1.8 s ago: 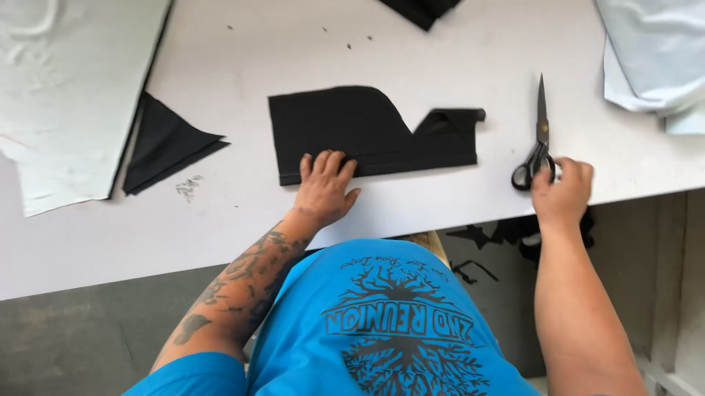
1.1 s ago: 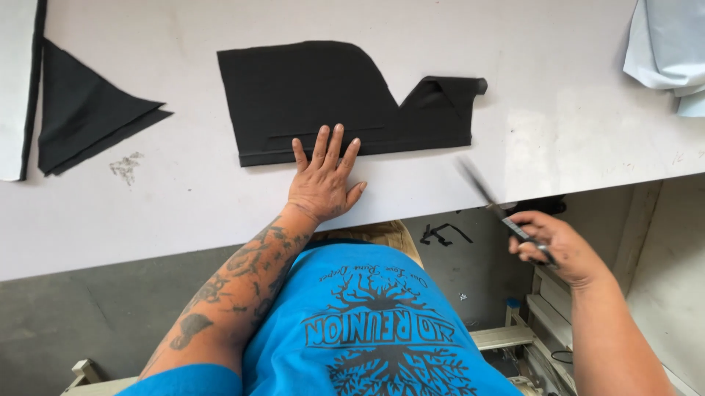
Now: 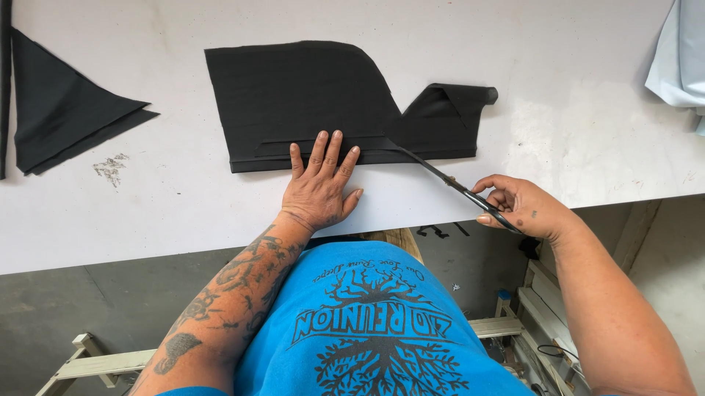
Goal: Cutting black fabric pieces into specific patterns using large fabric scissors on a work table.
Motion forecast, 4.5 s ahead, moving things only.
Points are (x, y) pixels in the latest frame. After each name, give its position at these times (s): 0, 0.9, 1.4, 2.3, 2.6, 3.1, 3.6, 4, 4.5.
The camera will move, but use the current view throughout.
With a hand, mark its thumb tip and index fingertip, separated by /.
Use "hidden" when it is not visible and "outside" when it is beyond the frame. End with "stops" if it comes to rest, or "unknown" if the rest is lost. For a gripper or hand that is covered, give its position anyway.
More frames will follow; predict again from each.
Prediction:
large black-handled fabric scissors: (463, 190) (426, 180) (406, 176) (380, 142) (375, 127) (417, 183) (453, 229) (477, 261) (389, 229)
black fabric piece with curved edge: (319, 108) (319, 108) (319, 108) (319, 108) (319, 108) (319, 108) (318, 83) (314, 85) (312, 82)
left hand: (360, 192)/(357, 146) (362, 193)/(358, 148) (362, 193)/(359, 147) (362, 192)/(359, 146) (361, 192)/(359, 146) (364, 184)/(361, 141) (355, 192)/(362, 151) (312, 213)/(316, 173) (328, 220)/(331, 190)
right hand: (481, 221)/(477, 194) (436, 213)/(439, 184) (406, 207)/(415, 181) (375, 180)/(389, 158) (372, 169)/(386, 148) unknown

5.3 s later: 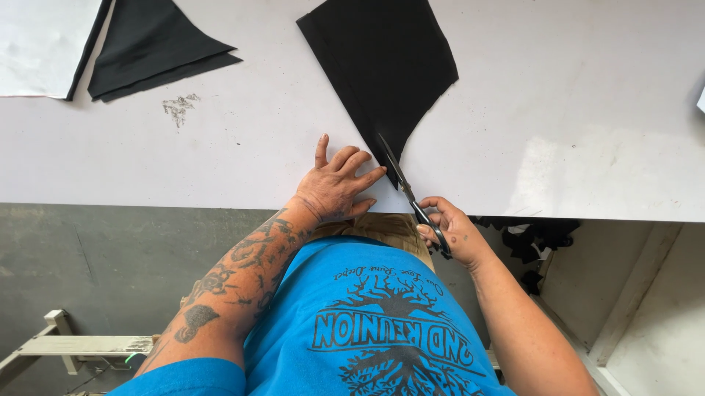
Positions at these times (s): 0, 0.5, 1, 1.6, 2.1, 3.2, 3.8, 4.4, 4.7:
large black-handled fabric scissors: (412, 198) (399, 175) (384, 143) (366, 116) (362, 112) (363, 100) (479, 235) (500, 248) (526, 138)
black fabric piece with curved edge: (381, 72) (381, 72) (381, 72) (381, 72) (381, 72) (381, 72) (377, 42) (391, 83) (391, 83)
left hand: (371, 199)/(381, 170) (370, 201)/(379, 171) (369, 203)/(378, 171) (370, 203)/(379, 172) (371, 204)/(384, 162) (370, 195)/(383, 162) (366, 149)/(373, 117) (333, 158)/(341, 136) (322, 130)/(324, 121)
right hand: (416, 230)/(419, 209) (406, 210)/(411, 189) (392, 178)/(398, 162) (373, 151)/(381, 135) (371, 144)/(378, 132) (378, 137)/(383, 120) (499, 278)/(506, 258) (494, 281)/(510, 257) (501, 175)/(525, 158)

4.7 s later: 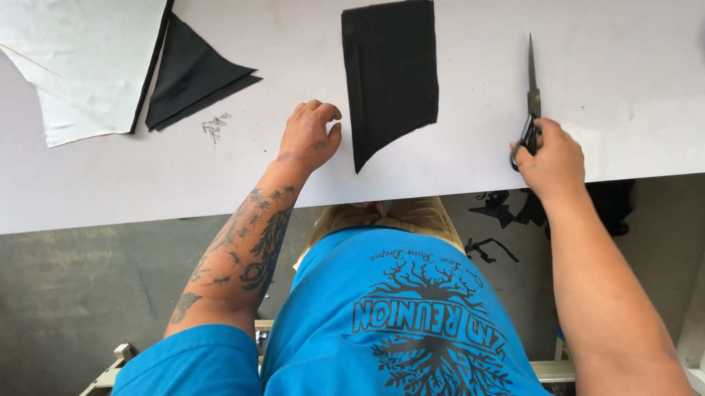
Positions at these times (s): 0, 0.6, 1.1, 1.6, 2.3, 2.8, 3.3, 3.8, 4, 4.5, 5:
black fabric piece with curved edge: (390, 73) (393, 66) (391, 66) (392, 78) (393, 79) (394, 73) (393, 71) (401, 70) stops
left hand: (336, 128)/(337, 120) (360, 153)/(363, 142) (345, 108)/(345, 90) (355, 158)/(353, 147) (358, 145)/(359, 146) (363, 138)/(358, 138) (340, 20)/(338, 7) (362, 26)/(356, 19) (365, 22)/(352, 25) (362, 36)/(372, 7) (359, 34)/(372, 2)
right hand: (514, 147)/(536, 127) (464, 123)/(462, 108) (529, 153)/(535, 140) (439, 165)/(439, 158) (401, 173)/(405, 160) (381, 137)/(386, 135) (390, 137)/(381, 132) stops

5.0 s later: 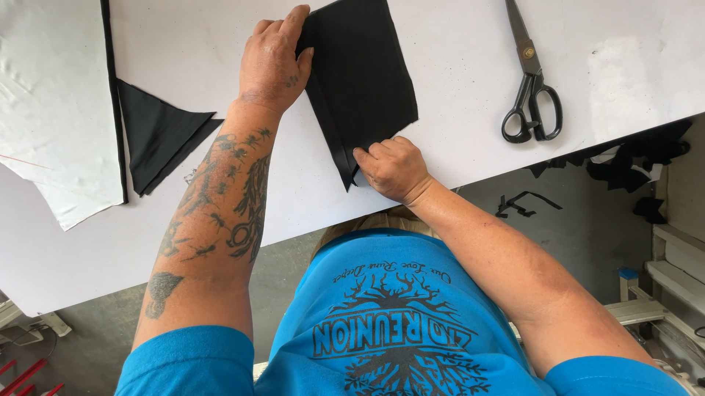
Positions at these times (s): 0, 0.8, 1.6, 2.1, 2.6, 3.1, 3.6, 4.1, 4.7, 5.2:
large black-handled fabric scissors: (530, 68) (530, 68) (531, 73) (518, 146) (455, 165) (444, 161) (425, 150) (406, 136) (374, 114) (353, 99)
left hand: (304, 51)/(305, 14) (345, 99)/(342, 84) (341, 129)/(324, 97) (348, 153)/(321, 105) (354, 157)/(323, 103) stops
right hand: (363, 151)/(356, 150) (361, 158)/(356, 151) (515, 130)/(517, 118) (527, 183)/(525, 150) (476, 198)/(468, 171) (463, 196)/(460, 170) (443, 183)/(441, 156) (428, 170)/(428, 143) (401, 151)/(403, 123) (384, 137)/(386, 110)

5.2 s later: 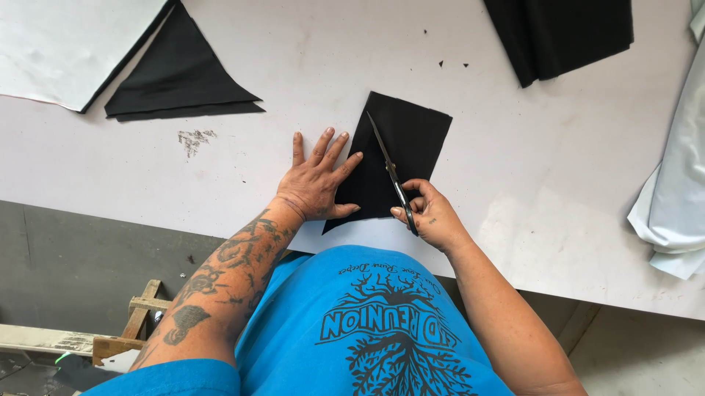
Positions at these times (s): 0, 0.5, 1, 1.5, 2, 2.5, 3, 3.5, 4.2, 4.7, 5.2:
large black-handled fabric scissors: (392, 173) (407, 174) (605, 368) (513, 234) (531, 232) (531, 232) (531, 232) (531, 232) (531, 232) (531, 232) (551, 232)
black fabric piece with curved edge: (394, 160) (394, 160) (394, 160) (367, 183) (313, 142) (171, 38) hidden hidden hidden hidden hidden
folded black fabric with V-shaped notch: (560, 35) (560, 35) (560, 35) (560, 35) (560, 35) (560, 35) (560, 35) outside (453, 260) (457, 138) (432, 144)
left hand: (355, 211)/(363, 153) (355, 213)/(360, 156) (290, 141)/(282, 113) (358, 153)/(350, 135) (296, 115)/(297, 122) (133, 56)/(103, 29) (393, 76)/(400, 46) outside (308, 227)/(316, 212) (369, 146)/(387, 107) (405, 216)/(416, 180)
right hand: (393, 211)/(402, 189) (411, 214)/(417, 186) (528, 329)/(540, 316) (484, 247)/(507, 240) (333, 159)/(342, 140) (247, 91)/(230, 55) (587, 64)/(604, 54) (583, 17)/(597, 15) (502, 280)/(502, 268) (554, 161)/(588, 141) (503, 253)/(532, 241)

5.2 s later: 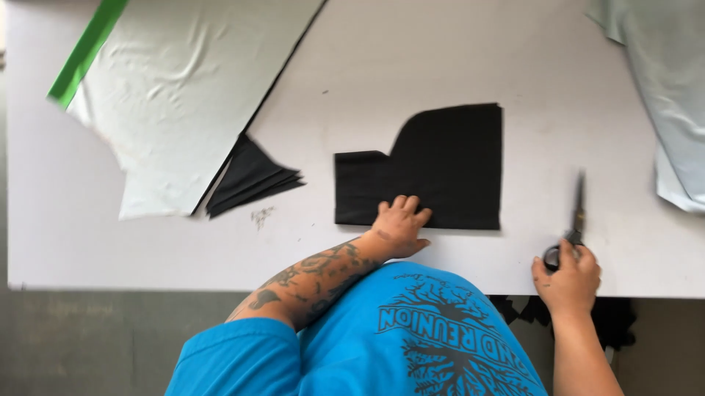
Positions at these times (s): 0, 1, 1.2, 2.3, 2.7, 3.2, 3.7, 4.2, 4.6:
folded black fabric with V-shaped notch: (430, 176) (440, 178) (448, 184) stops
small black fabric triangle: (251, 174) (251, 174) (251, 174) (248, 165) (247, 166) (250, 164) (249, 163) (245, 150) (382, 158)
left hand: (427, 240)/(428, 208) (345, 207)/(342, 198) (301, 207)/(296, 199) (275, 171)/(280, 178) (273, 172)/(276, 177) (257, 164)/(263, 165) (260, 168)/(269, 168) (232, 151)/(238, 143) (372, 158)/(364, 147)
right hand: (538, 258)/(561, 238) (458, 256)/(472, 226) (466, 261)/(482, 231) (513, 300)/(535, 281) (512, 297)/(535, 280) (512, 293)/(534, 276) (512, 294)/(532, 277) (507, 276)/(527, 258) (409, 221)/(440, 186)

